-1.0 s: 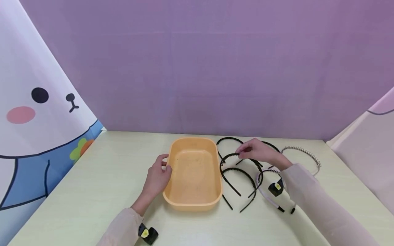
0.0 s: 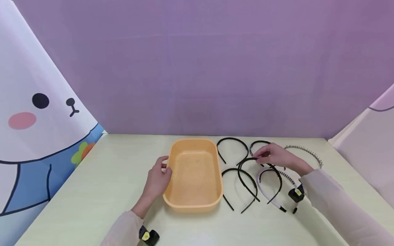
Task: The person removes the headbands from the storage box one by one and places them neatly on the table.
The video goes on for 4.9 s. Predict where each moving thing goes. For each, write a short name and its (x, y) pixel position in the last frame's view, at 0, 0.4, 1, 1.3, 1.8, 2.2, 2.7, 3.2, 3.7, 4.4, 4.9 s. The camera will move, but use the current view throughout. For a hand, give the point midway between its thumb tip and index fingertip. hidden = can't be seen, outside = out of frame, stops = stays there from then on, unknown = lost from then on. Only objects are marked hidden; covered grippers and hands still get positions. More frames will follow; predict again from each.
black toothed headband: (259, 178) (266, 179) (276, 183) (282, 185) (292, 189) (303, 192) (315, 195) (324, 198) (328, 202) (324, 204) (322, 198)
right hand: (253, 160) (260, 162) (269, 165) (276, 167) (284, 171) (294, 174) (304, 177) (312, 180) (317, 184) (313, 186) (315, 182)

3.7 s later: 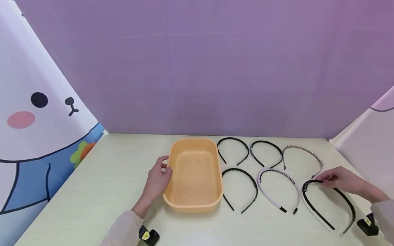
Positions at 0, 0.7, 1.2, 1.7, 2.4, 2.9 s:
black toothed headband: (329, 203) (324, 205) (323, 198) stops

